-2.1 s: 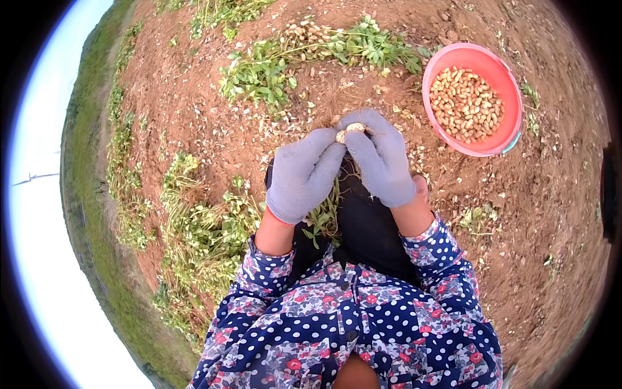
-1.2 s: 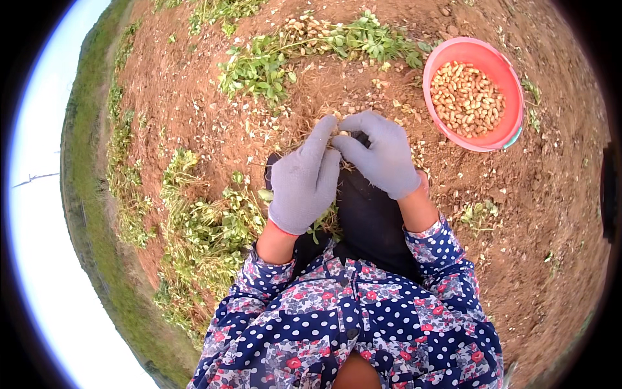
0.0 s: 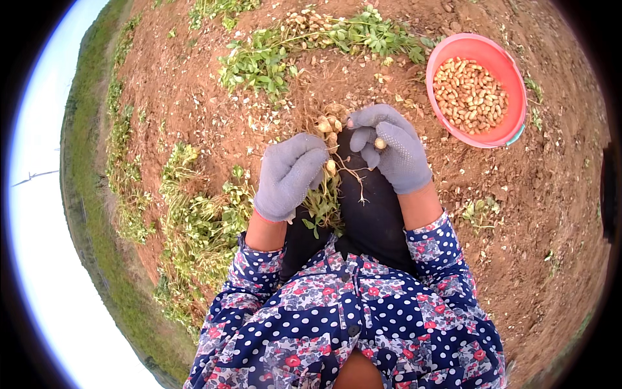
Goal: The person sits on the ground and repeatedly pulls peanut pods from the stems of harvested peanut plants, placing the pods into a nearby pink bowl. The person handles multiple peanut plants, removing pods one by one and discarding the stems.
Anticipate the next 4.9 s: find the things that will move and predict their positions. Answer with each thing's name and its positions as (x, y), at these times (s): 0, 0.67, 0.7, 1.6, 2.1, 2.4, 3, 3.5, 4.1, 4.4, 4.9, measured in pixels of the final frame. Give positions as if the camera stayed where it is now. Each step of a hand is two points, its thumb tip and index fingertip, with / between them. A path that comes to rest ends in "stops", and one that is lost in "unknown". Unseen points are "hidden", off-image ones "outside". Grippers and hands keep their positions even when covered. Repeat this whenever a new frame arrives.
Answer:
pale peanut pod: (380, 143) (432, 116) (448, 102) hidden hidden hidden hidden hidden hidden hidden hidden
pale peanut pod: hidden hidden hidden (355, 125) (384, 122) hidden hidden hidden hidden hidden hidden
pale peanut pod: hidden hidden hidden hidden hidden hidden (324, 138) (325, 137) (429, 85) hidden hidden
left hand: (319, 152)/(327, 154) (307, 175)/(311, 176) (311, 176)/(315, 176) (338, 139)/(347, 113) (303, 144)/(315, 139) (296, 152)/(308, 150) (318, 142)/(323, 128) (316, 148)/(317, 137) (286, 167)/(298, 167) (287, 164)/(299, 160) (303, 163)/(311, 161)
right hand: (379, 116)/(358, 121) (450, 116)/(435, 121) (464, 100)/(447, 97) (350, 134)/(359, 121) (390, 111)/(369, 129) (357, 117)/(351, 124) (329, 148)/(336, 143) (326, 149)/(335, 144) (450, 81)/(426, 68) (403, 98)/(385, 87) (319, 141)/(316, 126)

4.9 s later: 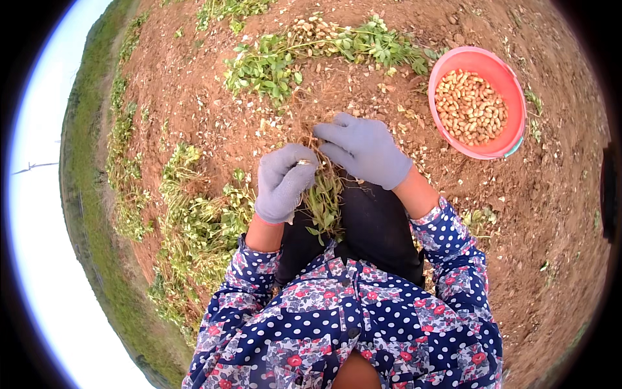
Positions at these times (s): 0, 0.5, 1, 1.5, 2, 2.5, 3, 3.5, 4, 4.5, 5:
leafy peanut plant with pods: (324, 183) (324, 183) (324, 183) (324, 183) (324, 183) (324, 183) (324, 183) (324, 183) (324, 183) (318, 161) (314, 172)
large peanut pod: hidden (316, 143) (329, 123) (365, 109) (311, 219) (401, 172) (385, 179) (384, 180) (449, 137) hidden hidden
left hand: (308, 169)/(316, 167) (291, 164)/(300, 162) (305, 168)/(310, 169) (302, 158)/(310, 160) (301, 145)/(308, 138) (368, 202)/(365, 172) (381, 205)/(380, 204) (371, 200)/(380, 206) (297, 252)/(313, 253) (332, 121)/(324, 101) (254, 104)/(267, 97)
right hand: (324, 148)/(322, 134) (324, 151)/(320, 133) (334, 119)/(330, 113) (376, 98)/(361, 96) (315, 200)/(304, 214) (399, 178)/(375, 162) (383, 188)/(366, 171) (386, 179)/(371, 175) (463, 140)/(445, 132) (313, 182)/(331, 147) (466, 135)/(448, 116)

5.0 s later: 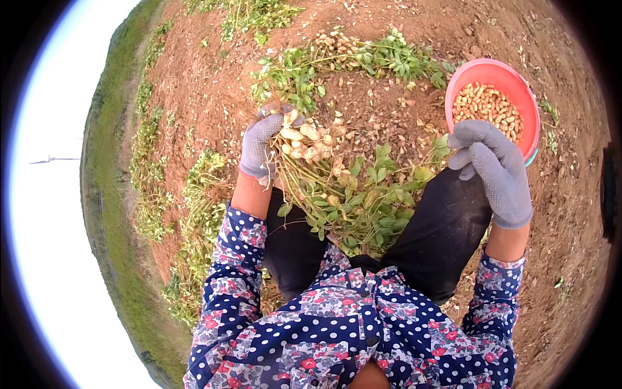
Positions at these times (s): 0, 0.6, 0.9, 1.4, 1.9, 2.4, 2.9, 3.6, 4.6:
leafy peanut plant with pods: (330, 183) (325, 167) (332, 168) (364, 167) (365, 190) stops
left hand: (277, 117)/(289, 112) (262, 108)/(278, 108) (296, 106)/(316, 96) (324, 133)/(314, 109) (326, 147)/(321, 126) (347, 151)/(352, 144) (361, 162)/(365, 158) (344, 164)/(346, 168) (379, 160)/(376, 162)
right hand: (472, 147)/(457, 130) (372, 154)/(368, 143) (340, 181)/(353, 147) (351, 151)/(366, 141) (405, 172)/(409, 157) (369, 180)/(365, 172) (354, 175)/(371, 137) (514, 129)/(501, 112) (448, 133)/(430, 143)

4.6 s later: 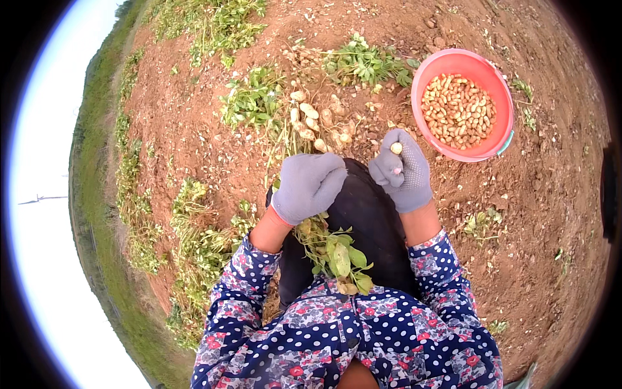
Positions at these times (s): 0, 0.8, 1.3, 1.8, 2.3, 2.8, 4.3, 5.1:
leafy peanut plant with pods: (301, 141) (310, 156) (308, 158) (310, 163) (310, 162) (311, 162) (306, 168) (318, 188)
pale peanut pod: hidden hidden (311, 113) (311, 113) (322, 105) (442, 66) hidden hidden
left hand: (344, 173)/(340, 175) (374, 166)/(364, 169) (376, 171)/(366, 174) (378, 173)/(368, 176) (379, 172)/(370, 174) (382, 177)/(372, 181) (384, 193)/(381, 184) (326, 111)/(320, 113)
right hand: (411, 134)/(392, 147) (325, 100)/(339, 90) (314, 97)/(315, 92) (445, 78)/(424, 69) (328, 114)/(347, 107) (445, 79)/(426, 83) (334, 137)/(335, 116) (339, 112)/(340, 97)

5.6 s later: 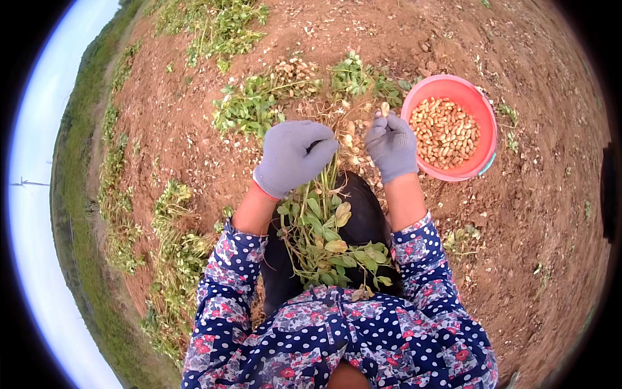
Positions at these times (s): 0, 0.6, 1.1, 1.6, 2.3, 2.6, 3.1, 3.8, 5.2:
leafy peanut plant with pods: (321, 199) (321, 199) (321, 199) (321, 199) (320, 199) (310, 196) (313, 216) stops
pair of peanut pods: hidden hidden hidden hidden (365, 142) (362, 191) hidden hidden hidden
left hand: (330, 142)/(330, 140) (335, 129)/(341, 108) (318, 139)/(319, 143) (309, 141)/(316, 143) (344, 141)/(344, 138) (324, 132)/(320, 131) (313, 124)/(313, 114) (327, 168)/(320, 171) (344, 150)/(345, 137)
right hand: (391, 115)/(385, 109) (326, 143)/(336, 136) (395, 125)/(384, 142) (340, 133)/(344, 108) (357, 150)/(368, 137) (355, 190)/(365, 170) (364, 157)/(367, 136) (361, 119)/(348, 130) (352, 150)/(356, 127)

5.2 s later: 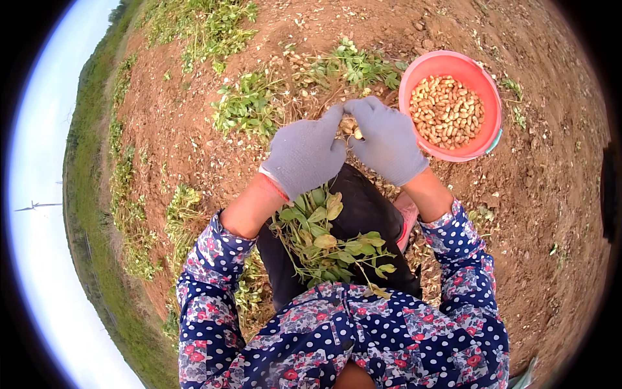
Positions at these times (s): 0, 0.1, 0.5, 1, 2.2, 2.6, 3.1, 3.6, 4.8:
leafy peanut plant with pods: (311, 209) (309, 206) (310, 199) (296, 192) (283, 197) (290, 198) (301, 215) (282, 216) (265, 185)
handful of peanut pods: (350, 127) (345, 135) (357, 147) hidden hidden hidden hidden hidden hidden
left hand: (335, 139)/(336, 126) (337, 139)/(331, 134) (318, 151)/(317, 154) (265, 173)/(269, 172) (248, 165)/(257, 157) (266, 165)/(270, 142) (313, 190)/(307, 197) (241, 226)/(256, 236) (294, 227)/(291, 230)
right hand: (346, 138)/(347, 114) (347, 144)/(346, 120) (353, 160)/(351, 158) (404, 104)/(384, 103) (357, 136)/(354, 138) (332, 160)/(334, 153) (370, 207)/(378, 207) (368, 141)/(366, 126) (294, 166)/(293, 163)

